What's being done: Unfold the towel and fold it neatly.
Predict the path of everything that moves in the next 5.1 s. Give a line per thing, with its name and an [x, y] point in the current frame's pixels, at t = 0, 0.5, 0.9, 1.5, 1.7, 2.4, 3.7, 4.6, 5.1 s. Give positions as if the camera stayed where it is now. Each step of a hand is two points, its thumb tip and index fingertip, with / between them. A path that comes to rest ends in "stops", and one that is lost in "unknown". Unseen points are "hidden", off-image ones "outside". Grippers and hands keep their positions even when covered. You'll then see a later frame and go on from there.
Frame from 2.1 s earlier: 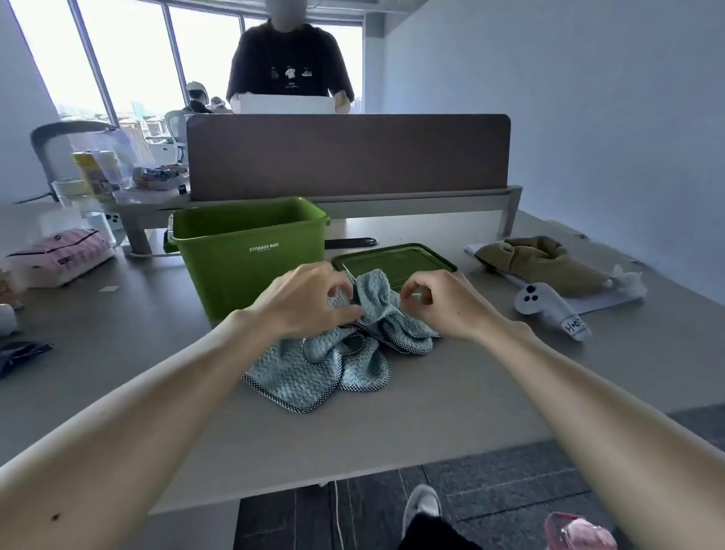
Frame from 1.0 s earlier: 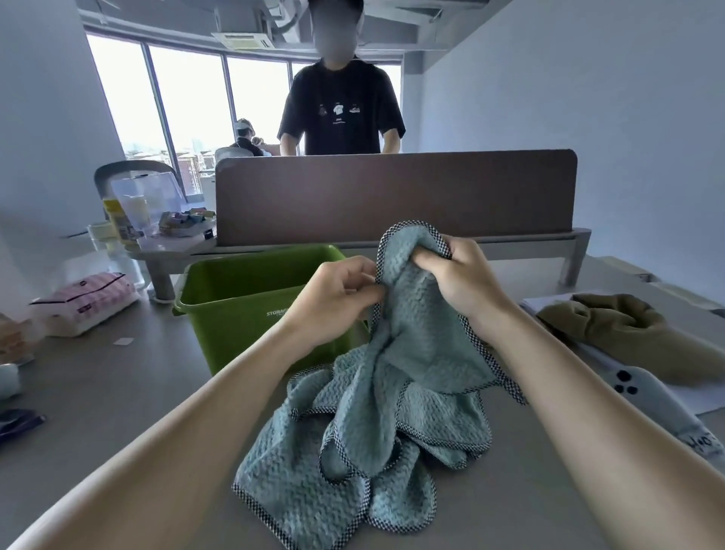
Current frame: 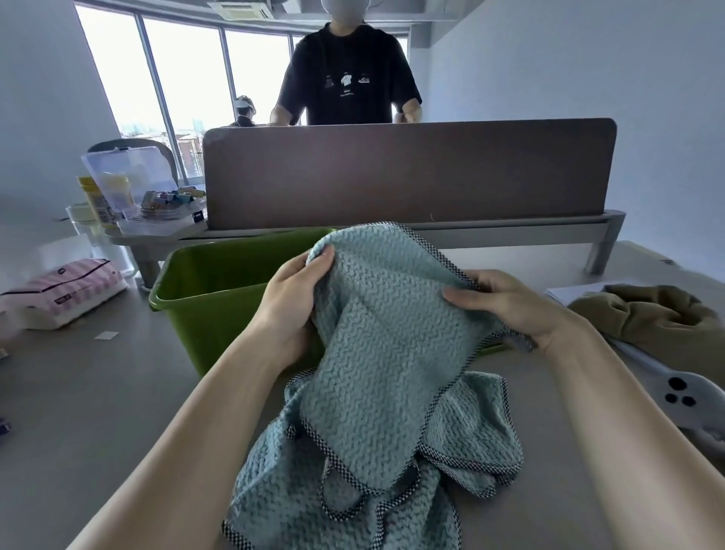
teal towel with checkered trim: [385, 346] [389, 316] [366, 320] [386, 307] [392, 304] [415, 292] [411, 289] [412, 286] [378, 344]
left hand: [335, 249]/[352, 253] [316, 234]/[330, 237] [304, 236]/[321, 238] [304, 225]/[293, 197] [319, 231]/[317, 225] [328, 258]/[316, 232] [317, 251]/[317, 239] [305, 246]/[307, 243] [371, 232]/[371, 232]
right hand: [445, 302]/[428, 297] [457, 255]/[442, 275] [407, 349]/[411, 273] [460, 264]/[448, 213] [462, 270]/[455, 232] [483, 241]/[500, 232] [495, 251]/[500, 235] [506, 249]/[514, 232] [396, 284]/[385, 243]

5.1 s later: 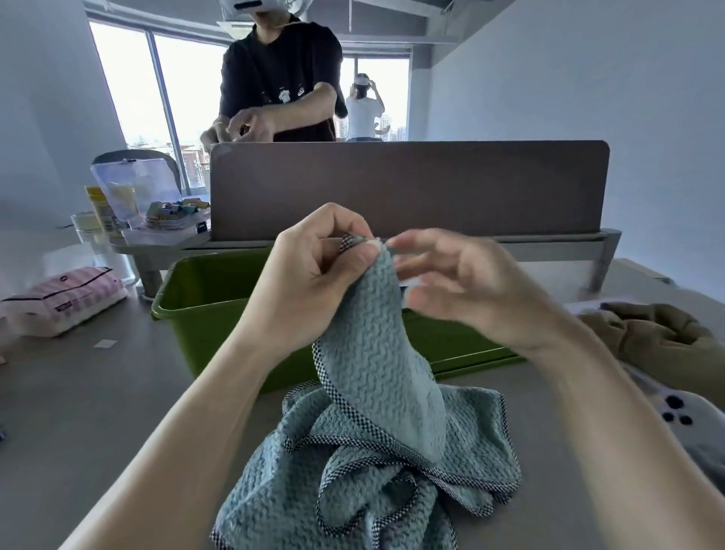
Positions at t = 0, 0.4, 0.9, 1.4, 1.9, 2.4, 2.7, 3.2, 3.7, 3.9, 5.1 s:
teal towel with checkered trim: [377, 357] [406, 327] [410, 345] [413, 346] [418, 324] [376, 320] [226, 366] [34, 451] [152, 476] [171, 468] [170, 472]
left hand: [373, 247]/[372, 247] [372, 280]/[372, 283] [398, 299]/[375, 265] [398, 289]/[380, 258] [399, 303]/[408, 301] [333, 323]/[331, 291] [180, 364]/[189, 337] outside outside [57, 446]/[62, 450] [49, 543]/[83, 510]
right hand: [397, 299]/[386, 258] [421, 271]/[422, 258] [415, 274]/[423, 264] [407, 277]/[416, 264] [433, 240]/[439, 239] [428, 240]/[428, 230] [301, 319]/[300, 315] [151, 412]/[137, 406] [284, 449]/[260, 458] [267, 427]/[273, 445] [267, 463]/[250, 459]

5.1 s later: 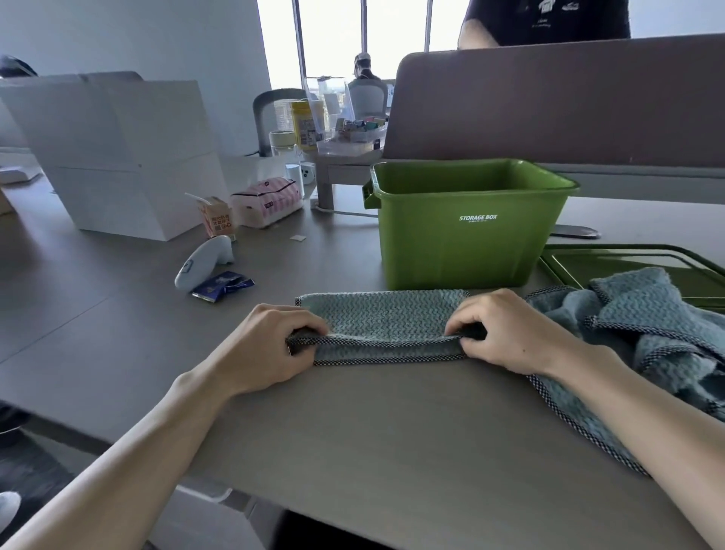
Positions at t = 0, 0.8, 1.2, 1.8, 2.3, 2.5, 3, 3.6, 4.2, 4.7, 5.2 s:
teal towel with checkered trim: [383, 325] [384, 334] [384, 336] [373, 336] [363, 341] [359, 345] [354, 339] [387, 345] [399, 340] [390, 340] [310, 319]
left hand: [309, 349]/[325, 335] [335, 370]/[325, 365] [325, 364]/[313, 365] [367, 350]/[351, 303] [317, 315]/[309, 321] [301, 334]/[301, 296] [310, 302]/[323, 274] [416, 317]/[422, 290] [402, 317]/[393, 298] [397, 349]/[381, 296] [304, 331]/[297, 291]
right hand: [459, 340]/[441, 335] [467, 338]/[460, 337] [461, 366]/[459, 363] [382, 344]/[382, 304] [380, 355]/[380, 311] [369, 361]/[372, 314] [398, 352]/[406, 313] [431, 336]/[435, 317] [442, 298]/[438, 290] [396, 355]/[405, 300] [314, 332]/[335, 288]

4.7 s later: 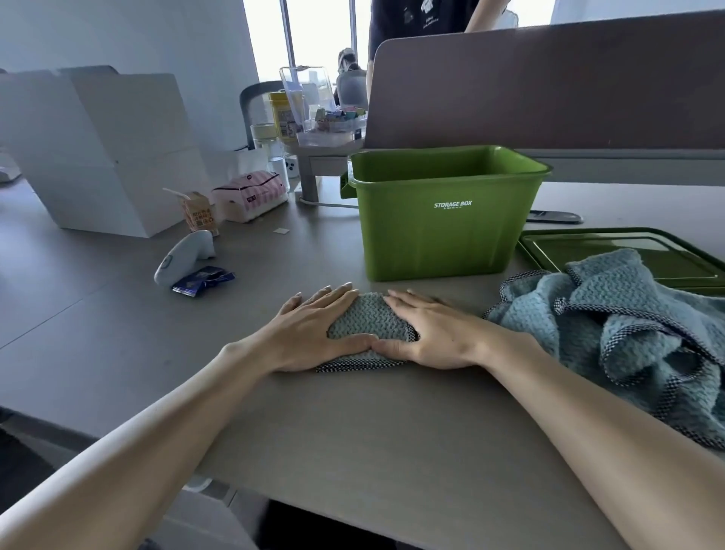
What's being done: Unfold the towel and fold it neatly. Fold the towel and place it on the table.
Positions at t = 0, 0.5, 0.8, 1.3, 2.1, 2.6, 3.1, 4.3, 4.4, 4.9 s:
teal towel with checkered trim: [366, 329] [283, 311] [251, 302] [265, 308] [271, 315] stops
teal towel with checkered trim: [623, 289] [623, 289] [623, 289] [623, 289] [591, 299] [658, 290] [640, 265] [421, 211] [415, 251] [413, 400]
left hand: [372, 336]/[360, 286] [280, 322]/[278, 284] [249, 309]/[255, 280] [280, 317]/[276, 274] [574, 342]/[564, 289] [614, 220]/[620, 229] [680, 88]/[639, 117] [295, 164]/[298, 178] [301, 237]/[305, 242] [293, 427]/[279, 436]
right hand: [372, 343]/[384, 289] [292, 323]/[315, 279] [265, 316]/[290, 273] [281, 305]/[308, 278] [607, 326]/[595, 289] [654, 199]/[644, 205] [640, 67]/[650, 78] [565, 156]/[539, 177] [556, 230]/[528, 248] [553, 427]/[550, 450]

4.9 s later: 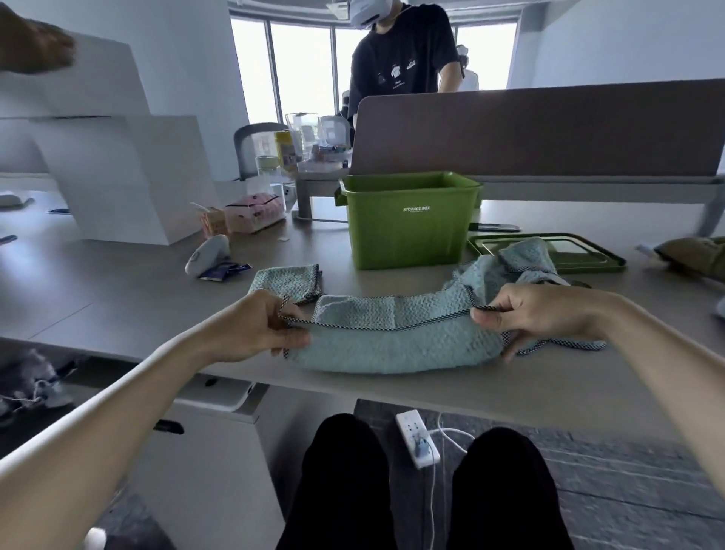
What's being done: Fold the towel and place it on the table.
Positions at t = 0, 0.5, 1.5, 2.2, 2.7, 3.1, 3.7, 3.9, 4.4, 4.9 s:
teal towel with checkered trim: [391, 338] [392, 321] [398, 329] [391, 319] [352, 314] [331, 313] [336, 310] [330, 307] [359, 308] [383, 311]
left hand: [311, 338]/[302, 346] [324, 291]/[323, 292] [350, 304]/[344, 296] [331, 294]/[333, 275] [299, 284]/[280, 269] [294, 303]/[278, 281] [291, 319]/[302, 290] [285, 312]/[299, 279] [348, 277]/[349, 243] [420, 298]/[405, 258]
right hand: [471, 319]/[477, 348] [444, 280]/[443, 287] [445, 302]/[449, 298] [427, 282]/[432, 276] [373, 280]/[380, 254] [341, 331]/[338, 295] [342, 323]/[341, 293] [337, 324]/[336, 296] [381, 322]/[382, 280] [407, 330]/[407, 284]

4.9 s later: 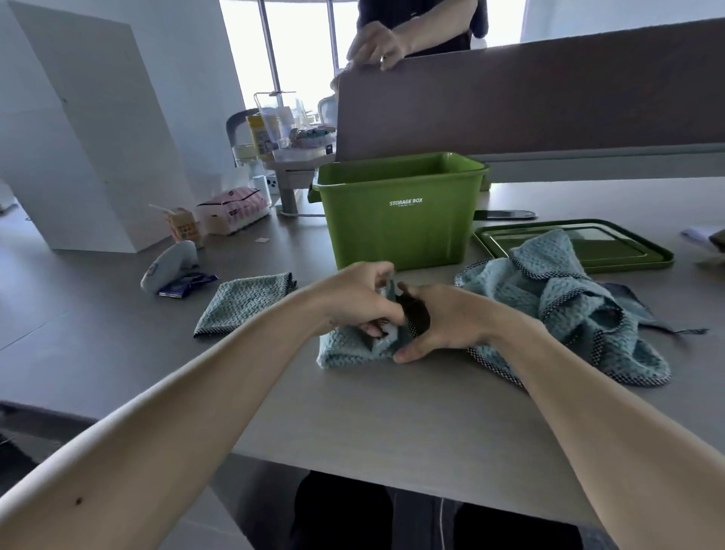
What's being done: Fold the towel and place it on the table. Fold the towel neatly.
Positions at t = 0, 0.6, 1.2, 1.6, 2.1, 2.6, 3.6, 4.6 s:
teal towel with checkered trim: [365, 335] [370, 329] [367, 326] [367, 324] [333, 277] [267, 258] [271, 296] [248, 293]
left hand: [409, 319]/[392, 265] [362, 328]/[362, 295] [353, 307]/[333, 279] [350, 310]/[345, 300] [312, 300]/[321, 247] [221, 266]/[239, 212] [230, 302]/[230, 274] [333, 270]/[337, 251]
right hand: [394, 361]/[397, 296] [379, 335]/[376, 295] [380, 340]/[380, 296] [378, 339]/[378, 295] [337, 300]/[365, 250] [262, 260]/[274, 263] [261, 296]/[274, 267] [342, 279]/[345, 286]

